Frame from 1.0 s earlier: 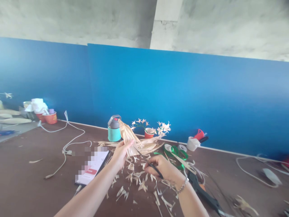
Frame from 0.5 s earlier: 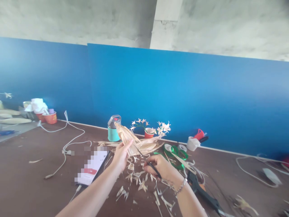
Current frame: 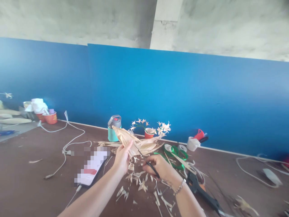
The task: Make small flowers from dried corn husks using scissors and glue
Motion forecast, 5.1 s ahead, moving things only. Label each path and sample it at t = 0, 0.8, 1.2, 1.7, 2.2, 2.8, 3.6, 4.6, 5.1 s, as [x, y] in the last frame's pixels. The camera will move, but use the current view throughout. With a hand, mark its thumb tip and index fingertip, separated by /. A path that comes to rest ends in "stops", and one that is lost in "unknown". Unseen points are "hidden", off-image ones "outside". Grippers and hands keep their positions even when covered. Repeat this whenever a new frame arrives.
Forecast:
dried corn husk: [126, 139] [125, 142] [124, 142] [123, 140] [133, 144] [120, 138] [128, 144] stops
black scissors: [147, 162] [146, 163] [146, 163] [151, 156] [154, 153] [148, 162] [145, 163] stops
left hand: [134, 141]/[134, 141] [133, 142]/[132, 141] [132, 142]/[132, 142] [132, 140]/[132, 142] [140, 147]/[140, 148] [128, 139]/[128, 139] [136, 144]/[135, 147] [137, 145]/[137, 146] [138, 147]/[138, 147]
right hand: [144, 169]/[144, 169] [139, 169]/[142, 168] [137, 169]/[141, 169] [145, 163]/[146, 159] [145, 151]/[146, 147] [144, 169]/[143, 166] [139, 170]/[138, 167] [138, 169]/[138, 166] [138, 167]/[137, 166]

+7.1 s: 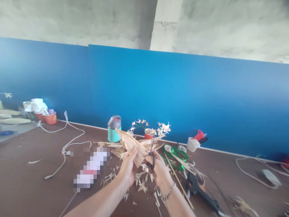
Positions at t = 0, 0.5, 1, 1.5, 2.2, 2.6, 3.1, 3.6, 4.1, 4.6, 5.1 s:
dried corn husk: [131, 144] [127, 138] [128, 135] [129, 137] [130, 138] [131, 139] [132, 140] [132, 141] [127, 137] [124, 141] [127, 142]
black scissors: [152, 154] [153, 153] [149, 165] [151, 166] [150, 165] [150, 165] [150, 165] [151, 166] [151, 163] [151, 160] [149, 162]
left hand: [139, 148]/[140, 147] [136, 145]/[134, 144] [135, 143]/[135, 143] [136, 144]/[135, 143] [136, 145]/[137, 145] unknown
right hand: [143, 156]/[147, 154] [145, 154]/[148, 151] [146, 174]/[146, 173] [148, 173]/[147, 174] [148, 173]/[147, 174] [148, 172]/[148, 174] [148, 172]/[148, 174] [149, 174]/[150, 176] [149, 172]/[149, 172] [147, 167]/[147, 166] [145, 168]/[145, 169]

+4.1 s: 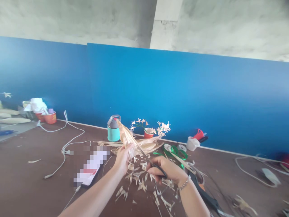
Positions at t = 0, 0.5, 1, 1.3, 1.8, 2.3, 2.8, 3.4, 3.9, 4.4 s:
right hand: [149, 171]/[149, 171] [147, 166]/[147, 165] [144, 167]/[144, 168] [144, 166]/[144, 168] [143, 166]/[145, 168] [143, 164]/[146, 168] [143, 165]/[146, 168] [145, 167]/[146, 169] [147, 169]/[148, 172] [149, 172]/[150, 174]

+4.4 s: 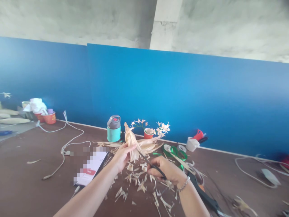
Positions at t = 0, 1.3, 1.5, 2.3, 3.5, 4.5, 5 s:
dried corn husk: [131, 140] [128, 138] [128, 138] [127, 139] [124, 142] [124, 143] [126, 139]
left hand: [138, 146]/[136, 145] [135, 144]/[133, 144] [136, 145]/[134, 144] [134, 144]/[133, 143] stops
right hand: [149, 173]/[150, 174] [147, 176]/[147, 176] [147, 175]/[146, 176] [147, 173]/[147, 174] [144, 172]/[144, 172] [144, 174]/[144, 172] [148, 172]/[147, 173]

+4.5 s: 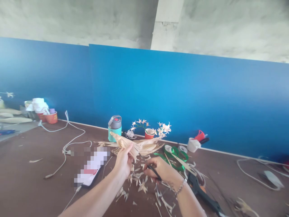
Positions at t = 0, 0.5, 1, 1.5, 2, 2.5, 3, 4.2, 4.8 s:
dried corn husk: [125, 143] [127, 139] [129, 139] [131, 141] [131, 142] [128, 139] [133, 136] [121, 149] [121, 149]
black scissors: [149, 166] [150, 164] [151, 164] [151, 166] [152, 168] [154, 168] [169, 165] [167, 171] [165, 170]
left hand: [133, 144]/[131, 145] [134, 143]/[132, 143] [136, 145]/[135, 145] [137, 147]/[136, 145] [138, 150]/[137, 149] [135, 148]/[134, 148] [132, 150]/[135, 145] [123, 181]/[126, 186] [125, 181]/[126, 185]
right hand: [145, 174]/[145, 173] [149, 173]/[148, 174] [149, 173]/[148, 173] [149, 174]/[149, 175] [148, 177]/[149, 177] [151, 177]/[151, 171] [164, 169]/[167, 170] [162, 173]/[168, 173] [165, 170]/[164, 169]

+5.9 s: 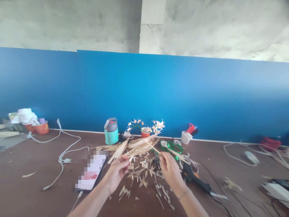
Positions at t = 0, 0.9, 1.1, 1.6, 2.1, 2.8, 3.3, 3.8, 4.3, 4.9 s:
thin wooden stick: [157, 151] [141, 147] [139, 148] [129, 157] [132, 162] [134, 161] [133, 164] [133, 164] [130, 161] [133, 164]
left hand: [130, 162]/[128, 160] [131, 161]/[131, 160] [130, 161]/[131, 164] [127, 158]/[128, 161] [128, 161]/[128, 165] [128, 158]/[128, 164] [131, 161]/[133, 162] [130, 162]/[131, 170] [129, 162]/[131, 169] [130, 161]/[132, 166]
right hand: [161, 159]/[158, 157] [135, 156]/[134, 159] [133, 156]/[133, 160] [133, 161]/[130, 156] [135, 169]/[127, 159] [136, 163]/[132, 162] [134, 166]/[130, 160] [134, 167]/[130, 161] [143, 175]/[132, 157] [134, 166]/[129, 160]

